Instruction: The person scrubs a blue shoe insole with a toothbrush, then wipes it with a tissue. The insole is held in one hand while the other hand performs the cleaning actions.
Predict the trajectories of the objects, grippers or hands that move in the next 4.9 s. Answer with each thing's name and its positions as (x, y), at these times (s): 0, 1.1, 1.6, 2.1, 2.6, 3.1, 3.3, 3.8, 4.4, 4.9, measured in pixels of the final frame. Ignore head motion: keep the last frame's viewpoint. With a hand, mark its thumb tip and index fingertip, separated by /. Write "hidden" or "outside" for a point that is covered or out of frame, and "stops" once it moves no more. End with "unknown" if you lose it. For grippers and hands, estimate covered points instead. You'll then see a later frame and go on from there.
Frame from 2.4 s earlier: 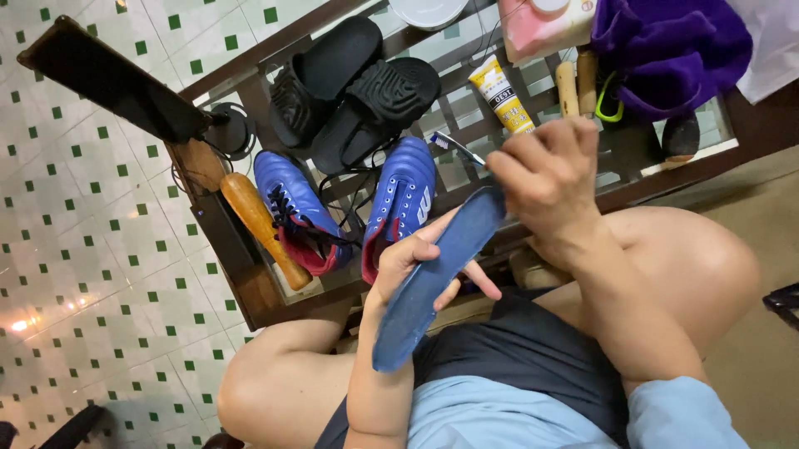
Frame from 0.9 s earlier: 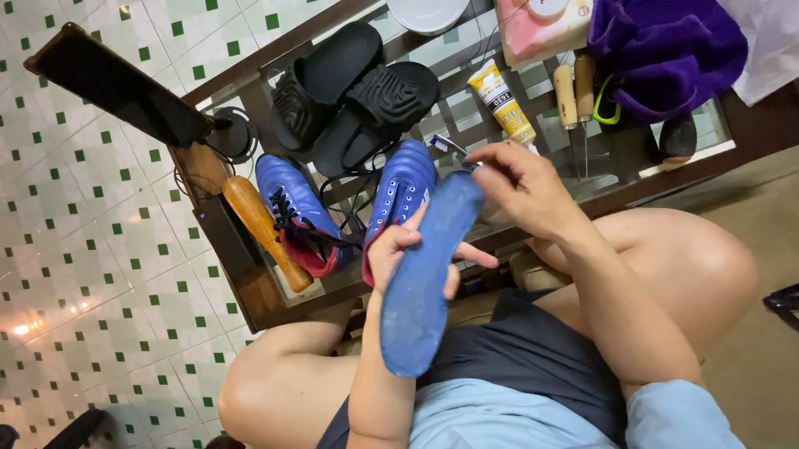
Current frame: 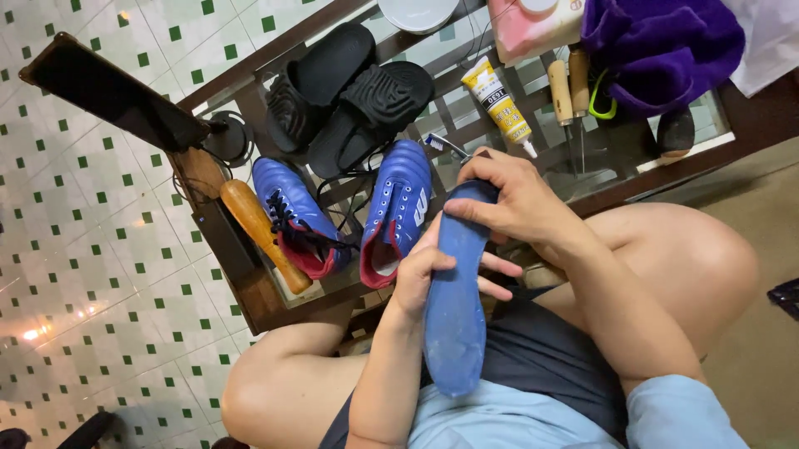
blue shoe insole: (456, 289) (454, 290) (441, 297) (439, 298) (441, 300) (439, 299) (441, 299) (442, 296) (435, 294) (429, 290)
brown sandpaper strip: hidden hidden (475, 174) (447, 211) (470, 197) (461, 203) (451, 206) (469, 200) (459, 208) (465, 209)
left hand: (449, 259)/(468, 193) (460, 252)/(478, 202) (425, 216)/(481, 244) (426, 217)/(481, 255) (432, 218)/(485, 231) (428, 217)/(486, 260) (426, 215)/(480, 257) (430, 216)/(480, 227) (425, 210)/(479, 254) (425, 215)/(481, 249)
right hand: (449, 209)/(462, 194) (443, 218)/(456, 208) (491, 177)/(481, 163) (455, 212)/(452, 204) (473, 182)/(473, 190) (466, 244)/(467, 200) (460, 200)/(461, 200) (481, 184)/(473, 195) (454, 255)/(466, 199) (462, 262)/(467, 201)

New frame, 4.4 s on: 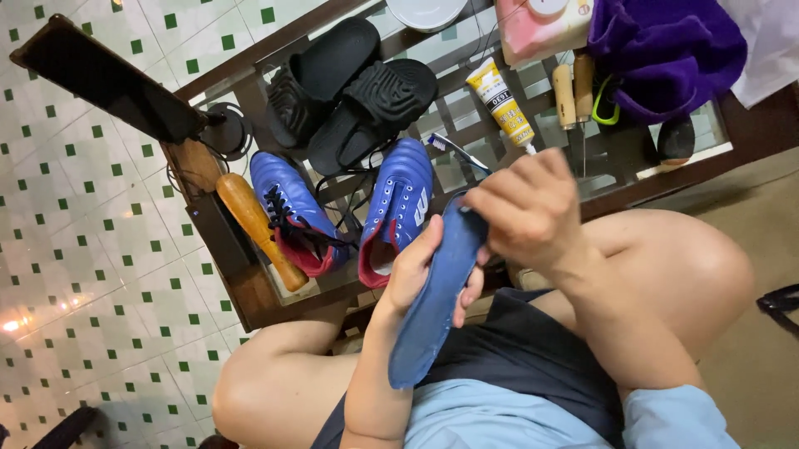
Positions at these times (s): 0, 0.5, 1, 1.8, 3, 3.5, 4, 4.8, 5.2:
blue shoe insole: (437, 293) (431, 289) (427, 289) (427, 281) (430, 294) (433, 296) (432, 286) (418, 277) (418, 272)
brown sandpaper strip: (464, 207) (470, 208) (465, 208) (495, 186) (465, 208) (476, 196) (488, 184) (501, 156) (467, 218)
left hand: (428, 208)/(482, 254) (429, 213)/(484, 248) (440, 242)/(472, 199) (442, 243)/(469, 183) (448, 244)/(472, 195) (451, 248)/(472, 196) (441, 249)/(470, 193) (419, 218)/(465, 233) (419, 200)/(478, 221)
right hand: (459, 254)/(471, 198) (467, 261)/(472, 200) (468, 226)/(466, 203) (526, 160)/(494, 179) (469, 253)/(468, 197) (460, 257)/(464, 203) (491, 165)/(484, 179) (504, 151)/(506, 156) (467, 195)/(468, 207)

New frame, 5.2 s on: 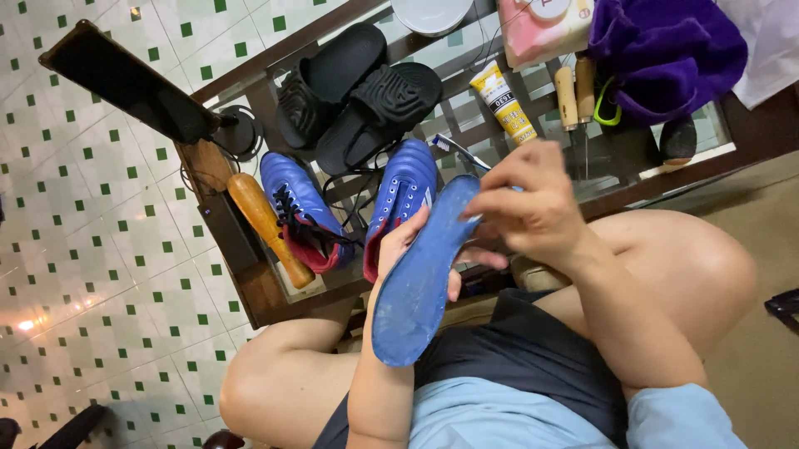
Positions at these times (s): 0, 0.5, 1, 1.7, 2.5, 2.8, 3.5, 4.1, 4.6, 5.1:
blue shoe insole: (421, 272) (421, 285) (441, 251) (438, 261) (446, 263) (446, 265) (452, 269) (443, 249) (471, 231) (496, 192)
brown sandpaper strip: (469, 217) (446, 224) (462, 197) (453, 209) (472, 205) (468, 208) (462, 219) (497, 173) (522, 180) (531, 182)
left hand: (423, 201)/(480, 222) (439, 228)/(464, 225) (423, 256)/(456, 193) (419, 269)/(459, 196) (428, 271)/(473, 228) (428, 272)/(471, 226) (444, 273)/(473, 230) (410, 265)/(460, 231) (442, 284)/(465, 205) (384, 245)/(376, 207)
right hand: (470, 195)/(470, 206) (456, 197)/(442, 225) (458, 182)/(463, 196) (456, 189)/(458, 204) (471, 185)/(465, 210) (464, 190)/(463, 214) (461, 195)/(461, 223) (495, 156)/(494, 177) (514, 176)/(517, 170) (532, 161)/(529, 149)

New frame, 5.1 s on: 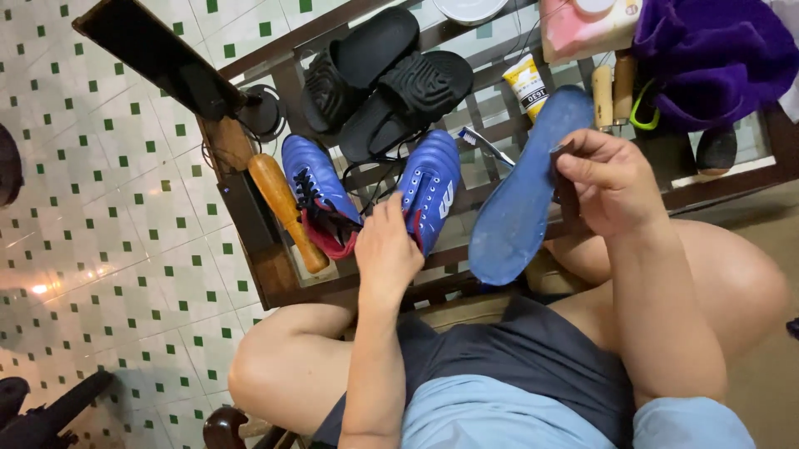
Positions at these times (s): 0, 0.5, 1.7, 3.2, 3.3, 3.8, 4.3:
blue shoe insole: (527, 190) (537, 181) (492, 205) (491, 212) (486, 203) (414, 184) (345, 184)
brown sandpaper strip: (564, 182) (575, 182) (552, 194) (479, 238) (476, 237) (427, 202) (360, 201)
blue soccer shoe without laces: (422, 193) (322, 170) (360, 159) stops
left hand: (403, 236)/(399, 197) (333, 220)/(301, 185) (407, 196)/(492, 215) (461, 238)/(496, 228) (464, 249)/(496, 217) (420, 255)/(445, 199) (358, 257)/(370, 188)
right hand: (568, 160)/(566, 148) (577, 159)/(571, 150) (543, 205)/(535, 199) (470, 221)/(486, 229) (468, 222)/(496, 222) outside outside

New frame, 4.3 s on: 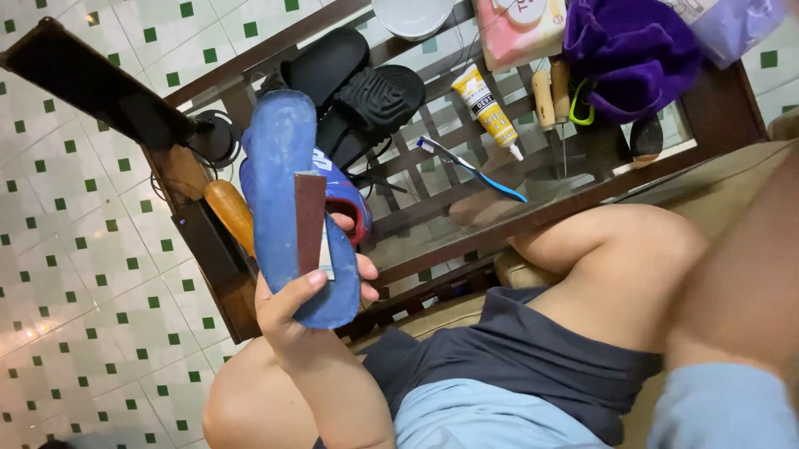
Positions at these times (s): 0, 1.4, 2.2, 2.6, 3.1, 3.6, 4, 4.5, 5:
blue shoe insole: (295, 210) (275, 227) (276, 229) (284, 230) (313, 224) (431, 208) (431, 220) (433, 230) (428, 257)
brown sandpaper strip: (311, 224) (288, 242) (290, 244) (298, 245) (330, 239) (445, 222) (423, 221) (433, 223) (421, 224)
white tissue: hidden (473, 190) (419, 216) (456, 143) (521, 146) stops
blue toothbrush: (472, 171) (472, 171) (472, 171) (460, 117) (507, 122) (499, 122) stops
yellow glue tube: (487, 110) (487, 110) (487, 110) (482, 103) (512, 100) (502, 101) stops
left hand: (315, 279)/(321, 211) (294, 298)/(295, 222) (299, 303)/(297, 224) (304, 302)/(306, 227) (330, 291)/(327, 215) (428, 268)/(445, 217) (379, 210)/(448, 211) (371, 209)/(453, 219) (386, 199)/(459, 232)
right hand: (757, 55)/(760, 57) (485, 177)/(494, 189) (426, 236)/(422, 224) (447, 158)/(457, 140) (524, 154)/(516, 131) (466, 198)/(469, 145) (437, 222)/(433, 211) (436, 227)/(439, 216) (422, 214)/(428, 219)

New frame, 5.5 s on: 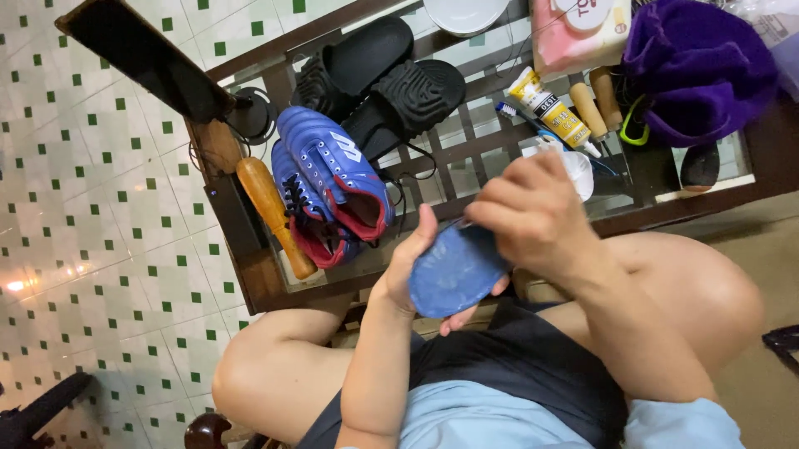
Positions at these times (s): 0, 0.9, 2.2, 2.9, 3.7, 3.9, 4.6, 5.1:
blue shoe insole: (458, 266) (453, 234) (501, 284) (464, 273) (417, 295) (412, 295) (421, 300) (435, 295)
brown sandpaper strip: (462, 223) (464, 193) (440, 209) (477, 191) (458, 225) (471, 200) (479, 206) (467, 210)
left hand: (424, 203)/(499, 255) (484, 253)/(455, 223) (490, 255)/(488, 265) (444, 252)/(451, 244) (384, 212)/(474, 204) (380, 216)/(477, 227) (391, 218)/(479, 230) (402, 224)/(451, 190)
right hand: (488, 196)/(468, 224) (464, 202)/(475, 195) (445, 203)/(449, 204) (483, 184)/(483, 184) (459, 231)/(462, 213) (483, 190)/(471, 194) (473, 260)/(477, 214) (473, 202)/(474, 207)

